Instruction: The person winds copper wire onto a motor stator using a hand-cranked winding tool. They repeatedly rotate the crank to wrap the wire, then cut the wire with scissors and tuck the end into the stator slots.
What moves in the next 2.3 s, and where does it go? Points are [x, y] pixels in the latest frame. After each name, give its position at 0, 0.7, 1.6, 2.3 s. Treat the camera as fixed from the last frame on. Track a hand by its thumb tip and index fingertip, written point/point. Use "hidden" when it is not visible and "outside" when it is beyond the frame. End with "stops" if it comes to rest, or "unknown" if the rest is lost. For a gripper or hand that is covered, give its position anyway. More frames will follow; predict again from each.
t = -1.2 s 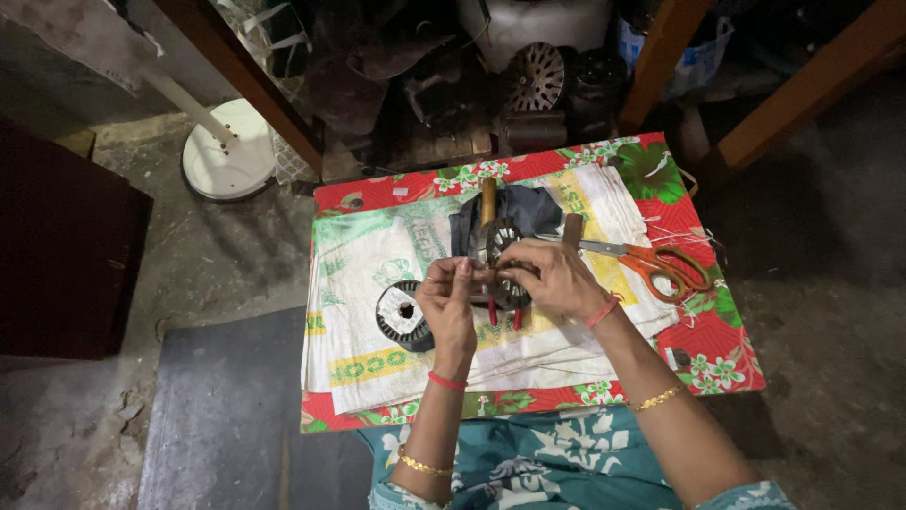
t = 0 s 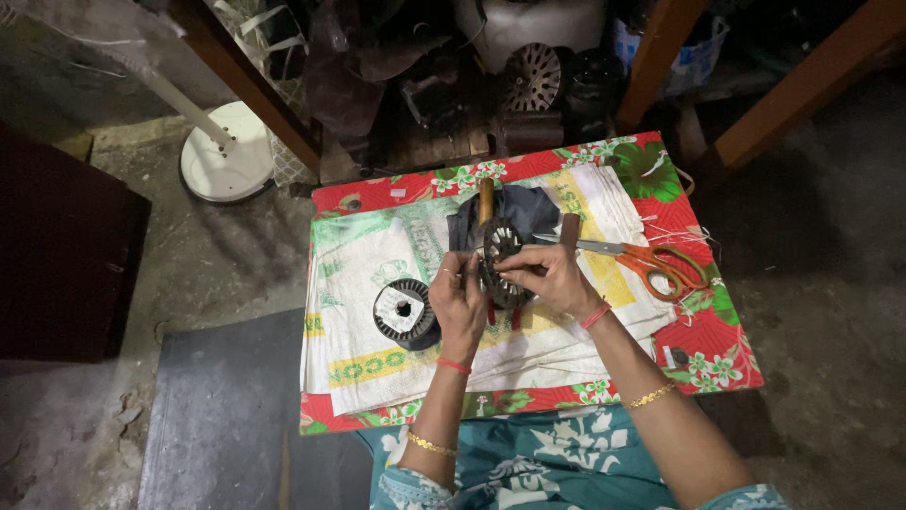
thin copper wire: [493, 268] [502, 247] [554, 258] [545, 266]
left hand: [474, 257]/[472, 265] [467, 258]/[470, 258] [487, 260]/[483, 256] [501, 254]/[484, 269]
right hand: [507, 277]/[500, 267] [509, 248]/[509, 250] [567, 257]/[572, 261] [555, 265]/[567, 272]

